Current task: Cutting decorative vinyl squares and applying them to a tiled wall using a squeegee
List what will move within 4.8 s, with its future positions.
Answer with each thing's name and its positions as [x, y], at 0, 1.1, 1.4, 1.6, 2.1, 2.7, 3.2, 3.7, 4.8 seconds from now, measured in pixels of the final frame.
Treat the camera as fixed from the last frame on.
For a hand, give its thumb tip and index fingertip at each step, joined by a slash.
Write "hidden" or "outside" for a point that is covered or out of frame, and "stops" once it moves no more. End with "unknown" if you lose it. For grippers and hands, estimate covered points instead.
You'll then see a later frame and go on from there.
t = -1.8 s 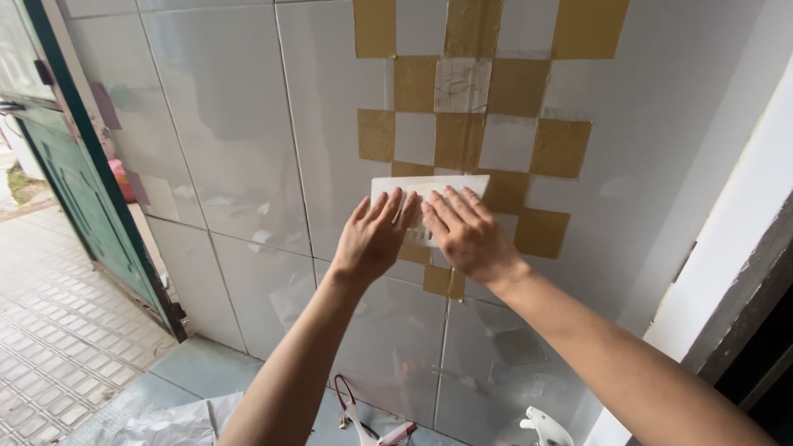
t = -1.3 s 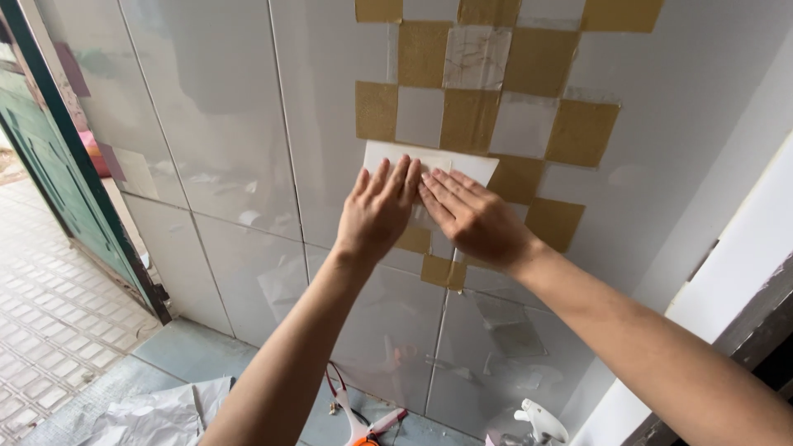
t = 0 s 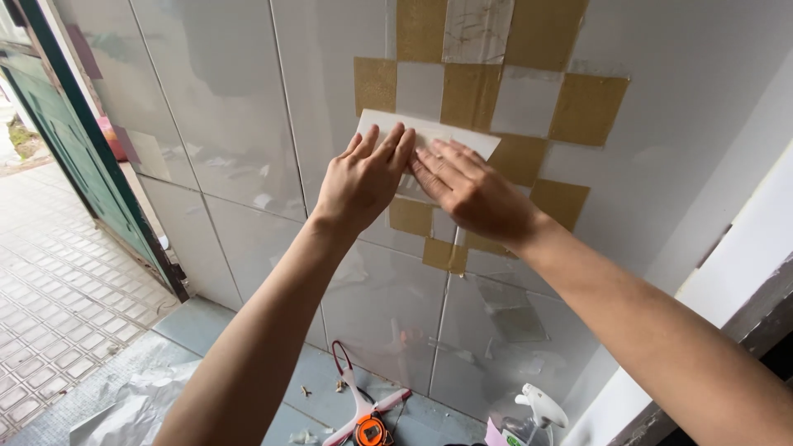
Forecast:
white slotted plastic squeegee: [419, 156] [417, 170] [416, 169] [415, 179] [420, 204] [438, 228] [430, 242] [440, 254] [446, 283]
marble-patterned vinyl square: hidden [416, 167] [415, 167] [414, 176] [423, 196] [425, 218] [424, 250] [437, 261] [458, 290]
left hand: [394, 158]/[411, 133] [395, 173]/[398, 147] [395, 173]/[396, 147] [394, 183]/[397, 156] [395, 206]/[410, 175] [455, 279]/[457, 210] [449, 236]/[436, 237] [441, 236]/[426, 244] [471, 252]/[454, 270]
right hand: [425, 186]/[413, 168] [430, 196]/[410, 180] [428, 196]/[413, 180] [426, 203]/[409, 189] [486, 208]/[464, 191] [483, 190]/[479, 232] [456, 203]/[472, 251] [449, 208]/[468, 250] [451, 190]/[476, 223]

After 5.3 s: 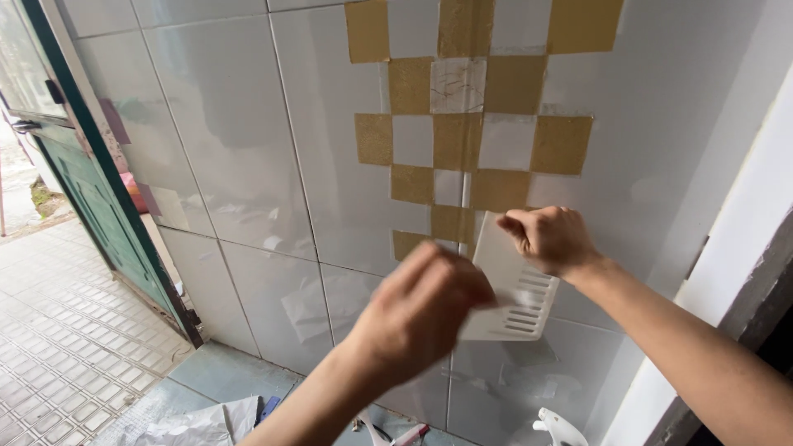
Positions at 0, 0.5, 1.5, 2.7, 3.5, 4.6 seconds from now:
white slotted plastic squeegee: [506, 287] [546, 337] [580, 268] [555, 263] [576, 284] [593, 160]
marble-patterned vinyl square: [460, 261] [457, 206] [504, 143] stops
left hand: [471, 281]/[480, 286] [452, 221]/[423, 201] [490, 146]/[483, 143] [496, 147]/[482, 141] [543, 262]/[510, 216] [492, 131]/[472, 121]
right hand: [498, 225]/[523, 239] [497, 227]/[494, 249] [545, 181]/[564, 163] [519, 169]/[520, 132] [526, 167]/[538, 135] [597, 137]/[633, 156]

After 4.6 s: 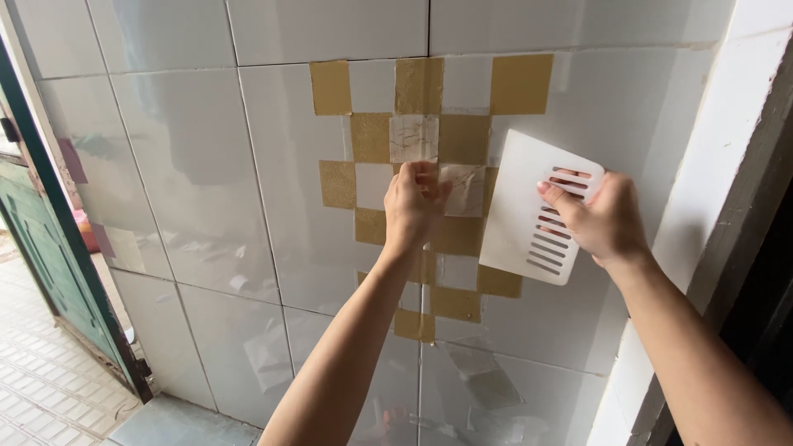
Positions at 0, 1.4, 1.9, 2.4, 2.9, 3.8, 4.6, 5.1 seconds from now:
white slotted plastic squeegee: [538, 208] [507, 199] [493, 195] [505, 195] [506, 196] [499, 197] [502, 198] [522, 198]
left hand: [447, 180]/[430, 169] [447, 187]/[441, 186] [444, 187]/[440, 185] [450, 194]/[444, 194] [448, 192]/[441, 195] [442, 192]/[440, 190] [434, 201]/[441, 199] [435, 199]/[440, 200]
right hand: [540, 188]/[572, 205] [510, 174]/[534, 170] [500, 167]/[524, 163] [506, 166]/[532, 163] [510, 167]/[535, 164] [504, 168]/[526, 165] [504, 172]/[534, 167] [522, 173]/[555, 162]

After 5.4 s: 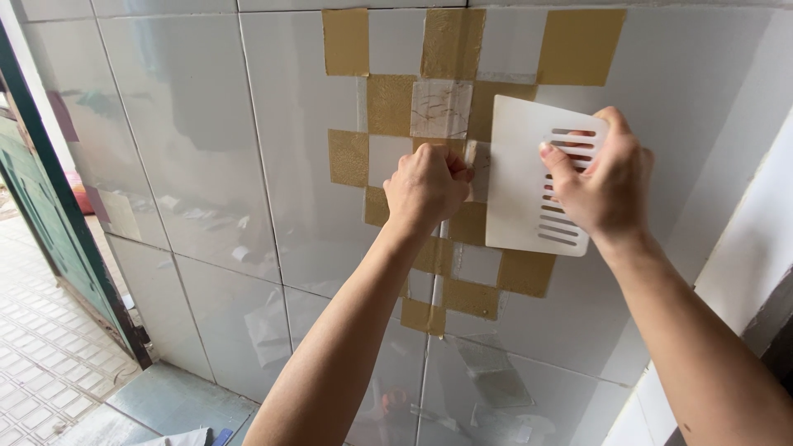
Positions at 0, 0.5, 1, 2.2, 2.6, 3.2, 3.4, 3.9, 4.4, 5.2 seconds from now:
white slotted plastic squeegee: [541, 177] [546, 177] [573, 177] [546, 175] [600, 150] [568, 158] [531, 164] [528, 160] [521, 156] [522, 156]
marble-patterned vinyl square: [481, 172] [502, 167] [514, 165] [493, 172] [495, 174] [489, 174] [478, 172] [478, 176] [488, 181] [519, 168]
left hand: [454, 185]/[466, 183] [458, 180]/[464, 180] [459, 178]/[462, 181] [462, 179]/[463, 182] [460, 179]/[463, 187] [459, 180]/[462, 189] [456, 184]/[467, 184] [462, 182]/[462, 181] [462, 181]/[455, 173] [449, 193]/[446, 184]
right hand: [546, 148]/[584, 135] [559, 146]/[589, 141] [583, 147]/[623, 132] [554, 140]/[593, 124] [604, 114]/[650, 90] [567, 120]/[604, 105] [533, 131]/[563, 118] [529, 124]/[562, 109] [523, 121]/[554, 107] [522, 121]/[543, 111]

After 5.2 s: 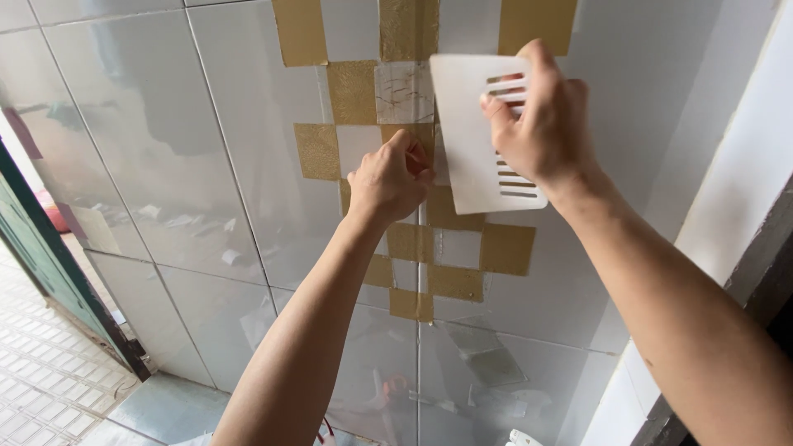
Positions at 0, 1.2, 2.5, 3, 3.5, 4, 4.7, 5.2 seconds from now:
white slotted plastic squeegee: [489, 134] [484, 145] [549, 161] [479, 170] [482, 190] [481, 222] [473, 196] [480, 188]
left hand: [423, 177]/[419, 169] [422, 189]/[424, 183] [533, 281]/[480, 174] [459, 183]/[470, 161] [458, 212]/[472, 178] [456, 225]/[469, 197] [444, 208]/[454, 174] [450, 200]/[462, 164]
right hand: [486, 97]/[506, 85] [495, 111]/[524, 102] [599, 141]/[604, 94] [517, 227]/[482, 170] [500, 227]/[482, 190] [499, 247]/[483, 215] [486, 220]/[468, 191] [498, 212]/[478, 183]

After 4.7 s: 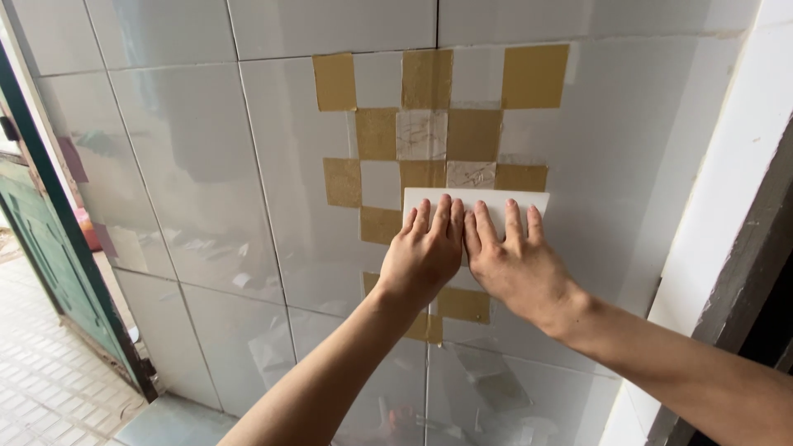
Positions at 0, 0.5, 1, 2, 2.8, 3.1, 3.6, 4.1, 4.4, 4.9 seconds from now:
white slotted plastic squeegee: [473, 225] [480, 218] [478, 229] [474, 232] [430, 207] [422, 165] [420, 154] [420, 153] [417, 154] [426, 148]
left hand: [448, 235]/[457, 206] [454, 229]/[464, 198] [453, 237]/[461, 208] [449, 242]/[456, 212] [398, 239]/[415, 225] [422, 205]/[395, 182] [413, 192]/[388, 162] [410, 190]/[389, 159] stops
right hand: [485, 246]/[469, 221] [496, 239]/[478, 214] [495, 247]/[475, 221] [496, 257]/[471, 228] [493, 226]/[498, 161] [475, 175]/[529, 94] [488, 164]/[512, 99] [488, 165]/[514, 102] stops

